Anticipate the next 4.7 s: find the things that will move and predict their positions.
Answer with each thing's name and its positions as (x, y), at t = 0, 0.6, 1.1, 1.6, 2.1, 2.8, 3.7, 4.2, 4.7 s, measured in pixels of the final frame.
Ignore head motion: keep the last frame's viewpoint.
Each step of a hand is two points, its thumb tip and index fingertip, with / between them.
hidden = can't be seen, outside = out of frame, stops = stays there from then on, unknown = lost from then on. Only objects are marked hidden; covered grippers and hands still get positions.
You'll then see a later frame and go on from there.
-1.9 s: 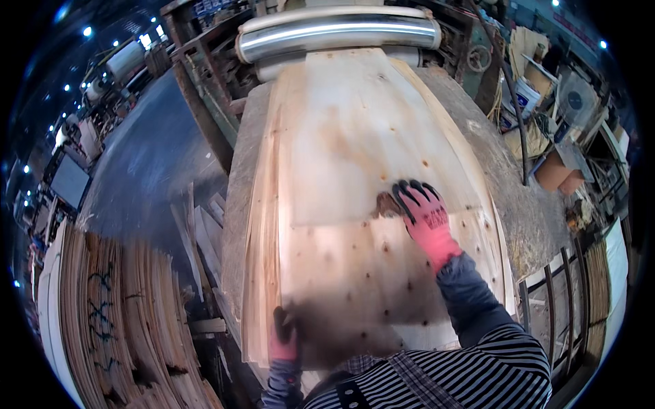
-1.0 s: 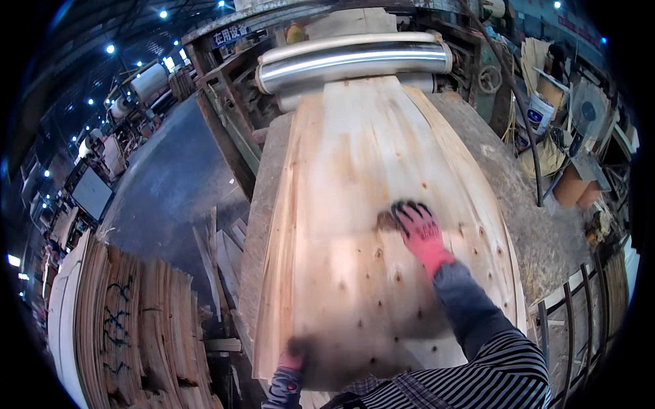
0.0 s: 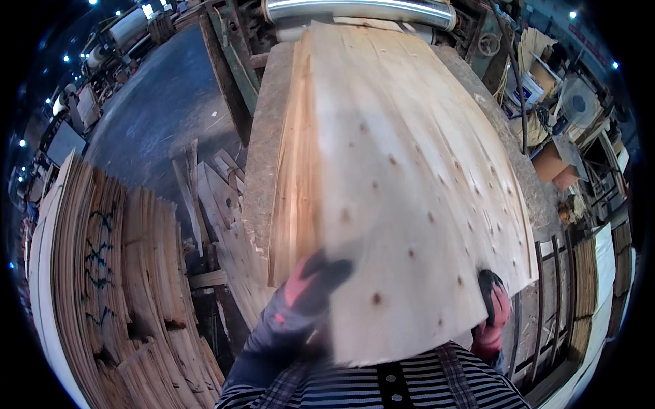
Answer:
veneer sheet with many dark knots: (409, 164) (401, 58) (418, 27) (418, 27) hidden hidden hidden hidden hidden
pale veneer sheet with brown bands: (295, 174) (295, 174) (409, 141) (432, 149) (410, 116) (370, 52) hidden hidden hidden
tan veneer sheet with pin knots: hidden hidden hidden hidden (354, 271) (354, 271) (351, 190) (385, 163) (381, 119)
left hand: (347, 272)/(354, 245) (295, 275)/(271, 256) (288, 265)/(283, 249) (298, 254)/(294, 228) (239, 200)/(253, 192) (305, 281)/(269, 255) (273, 248)/(263, 215) (317, 265)/(307, 229) (279, 251)/(305, 234)
right hand: (476, 313)/(486, 289) (421, 157)/(421, 134) (389, 212)/(391, 181) (439, 293)/(454, 266) (422, 258)/(420, 232) (376, 150)/(381, 124) (413, 285)/(425, 249) (408, 282)/(404, 259) (407, 279)/(405, 259)

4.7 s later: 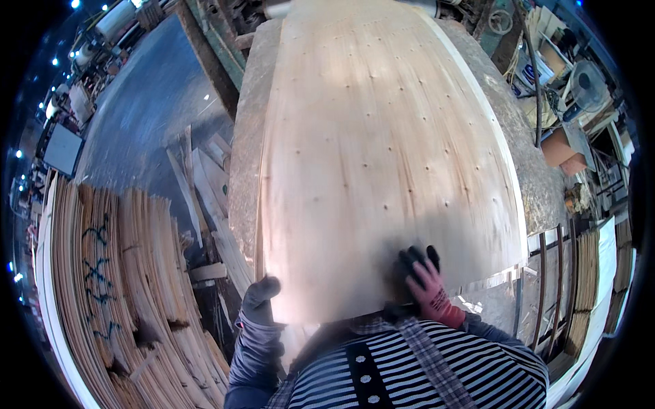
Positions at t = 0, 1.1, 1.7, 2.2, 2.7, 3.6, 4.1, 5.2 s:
tan veneer sheet with pin knots: (379, 143) (334, 31) hidden hidden hidden hidden hidden hidden
white veneer sheet with dark stripes: hidden (381, 193) (378, 163) (394, 42) (383, 19) hidden hidden hidden
tan veneer sheet with small knots: hidden hidden (358, 301) (358, 301) (392, 160) (409, 117) (411, 44) hidden
smooth white veneer sheet: hidden hidden hidden hidden hidden (392, 273) (392, 273) (375, 159)
left hand: (264, 284)/(293, 261) (319, 275)/(309, 221) (313, 274)/(289, 249) (317, 274)/(289, 251) (301, 268)/(280, 247) (297, 239)/(288, 212) (286, 284)/(264, 261) (230, 275)/(253, 252)
right hand: (405, 298)/(404, 278) (419, 299)/(423, 273) (435, 283)/(444, 253) (396, 127)/(400, 105) (408, 244)/(413, 213) (423, 242)/(426, 212) (389, 132)/(394, 106) (417, 315)/(427, 289)

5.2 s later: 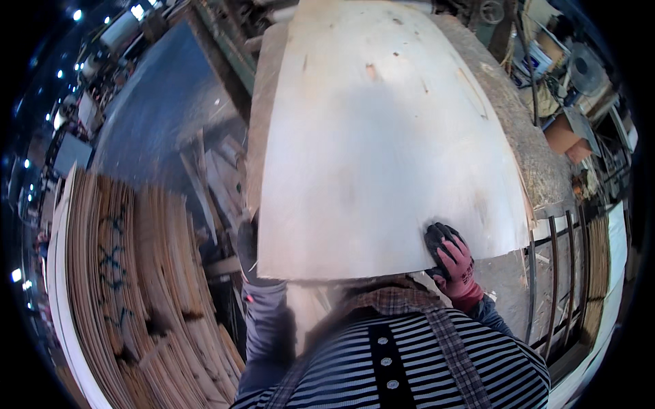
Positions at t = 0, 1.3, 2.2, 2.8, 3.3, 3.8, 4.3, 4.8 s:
cream veneer sheet with small marks: hidden (398, 122) (405, 58) (371, 32) (371, 32) hidden hidden hidden
wavy pale veneer sheet with pin knots: hidden hidden (388, 205) (375, 149) (375, 133) (391, 93) (378, 34) outside
pinkish veneer sheet with round knots: hidden hidden hidden hidden hidden (375, 260) (375, 260) (388, 116)
left hand: (249, 233)/(271, 211) (295, 235)/(299, 221) (291, 257)/(266, 238) (274, 250)/(273, 240) (271, 229)/(267, 206) (283, 220)/(281, 205) (276, 250)/(250, 234) (281, 252)/(269, 238)
right hand: (429, 276)/(437, 249) (398, 283)/(393, 249) (406, 158)/(402, 139) (385, 161)/(382, 137) (398, 285)/(396, 249) (435, 232)/(429, 207) (389, 112)/(388, 91) (401, 229)/(403, 195)

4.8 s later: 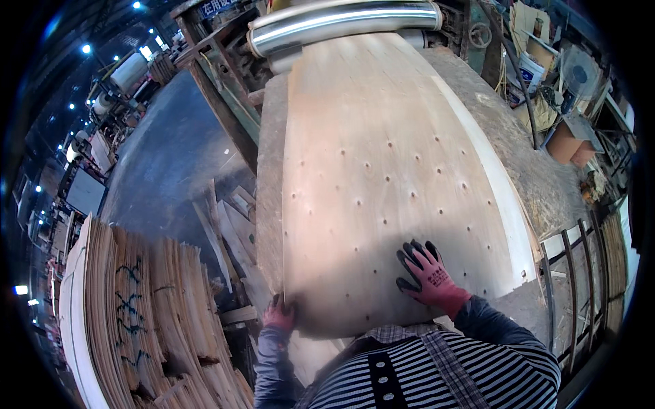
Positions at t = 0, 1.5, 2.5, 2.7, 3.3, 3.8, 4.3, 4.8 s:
pinkish veneer sheet with round knots: (384, 179) (369, 85) hidden hidden hidden hidden hidden hidden
white veneer sheet with two short streaks: (501, 199) (501, 199) (364, 232) (366, 233) (376, 224) (362, 186) (370, 92) (352, 52)
white veneer sheet with brown knots: hidden hidden hidden hidden hidden (376, 301) (376, 301) (387, 190)
left hand: (293, 307)/(281, 294) (307, 314)/(290, 297) (317, 327)/(299, 302) (308, 316)/(314, 297) (304, 300)/(294, 277) (300, 309)/(281, 295) (324, 320)/(301, 300) (320, 311)/(319, 297)
right hand: (403, 285)/(404, 253) (394, 201)/(395, 173) (425, 324)/(427, 294) (432, 320)/(433, 290) (424, 321)/(426, 288) (428, 268)/(427, 244) (387, 173)/(388, 154) (423, 319)/(423, 293)

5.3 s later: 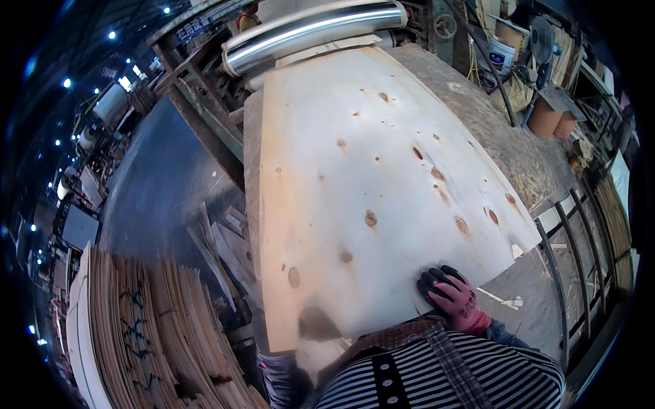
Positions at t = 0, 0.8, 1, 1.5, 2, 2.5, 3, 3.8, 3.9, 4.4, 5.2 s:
white veneer sheet with brown knots: (368, 174) (358, 96) (340, 73) (340, 73) hidden hidden hidden hidden hidden hidden hidden
cream veneer sheet with oval knots: hidden (388, 223) (381, 192) (375, 216) (336, 140) (334, 110) (303, 118) (303, 118) (303, 118) hidden hidden
veneer sheet with reddish streaks: hidden hidden hidden (283, 277) (283, 277) (283, 277) (371, 238) (337, 200) (324, 180) (339, 116) (294, 81)
streaked veneer sheet with dark knots: hidden hidden hidden hidden hidden hidden hidden (319, 249) (319, 249) (319, 249) (364, 194)
left hand: (290, 314)/(289, 302) (302, 323)/(291, 313) (303, 317)/(296, 304) (342, 340)/(346, 314) (326, 320)/(304, 309) (319, 319)/(301, 304) (305, 285)/(293, 267) (334, 305)/(307, 295) (331, 308)/(305, 296) (315, 312)/(303, 298) (330, 306)/(309, 279)
right hand: (432, 315)/(430, 292) (372, 181)/(373, 157) (383, 254)/(379, 222) (470, 307)/(465, 283) (410, 239)/(406, 213) (375, 211)/(375, 186) (391, 283)/(392, 246) (461, 270)/(452, 247) (447, 263)/(438, 239) (395, 205)/(385, 182) (419, 307)/(410, 279)

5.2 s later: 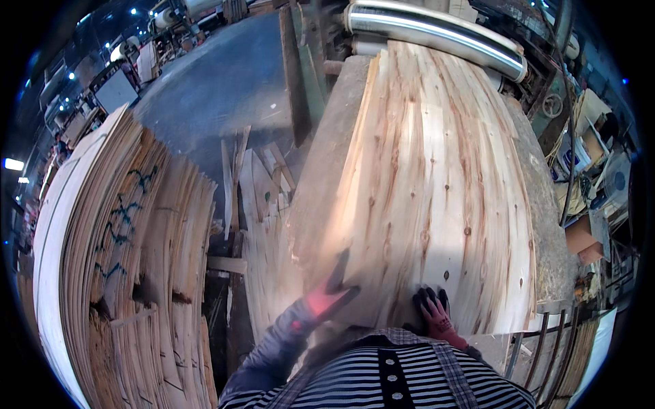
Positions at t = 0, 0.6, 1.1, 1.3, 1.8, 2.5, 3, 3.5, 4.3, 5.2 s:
streaked veneer sheet with dark knots: (435, 204) (430, 216) (459, 139) (463, 119) (455, 88) hidden hidden hidden hidden hidden
white and brown striped veneer sheet: hidden (345, 234) (345, 234) (345, 234) (451, 221) (437, 220) (466, 175) (473, 121) (472, 121) hidden
tan fine-grained veneer sheet: hidden hidden hidden hidden hidden hidden hidden (420, 263) (445, 209) (445, 149)
left hand: (356, 291)/(347, 255) (380, 296)/(374, 253) (342, 294)/(324, 269) (337, 293)/(320, 267) (324, 274)/(317, 253) (336, 257)/(358, 250) (347, 256)/(356, 255) (336, 264)/(339, 261) (379, 291)/(384, 262) (330, 284)/(310, 260)
right hand: (413, 328)/(421, 300) (442, 337)/(461, 310) (449, 229)/(462, 203) (448, 194)/(460, 173) (420, 306)/(438, 280) (419, 335)/(431, 311) (427, 317)/(433, 292) (431, 194)/(440, 178) (443, 322)/(455, 303) (438, 237)/(441, 213)

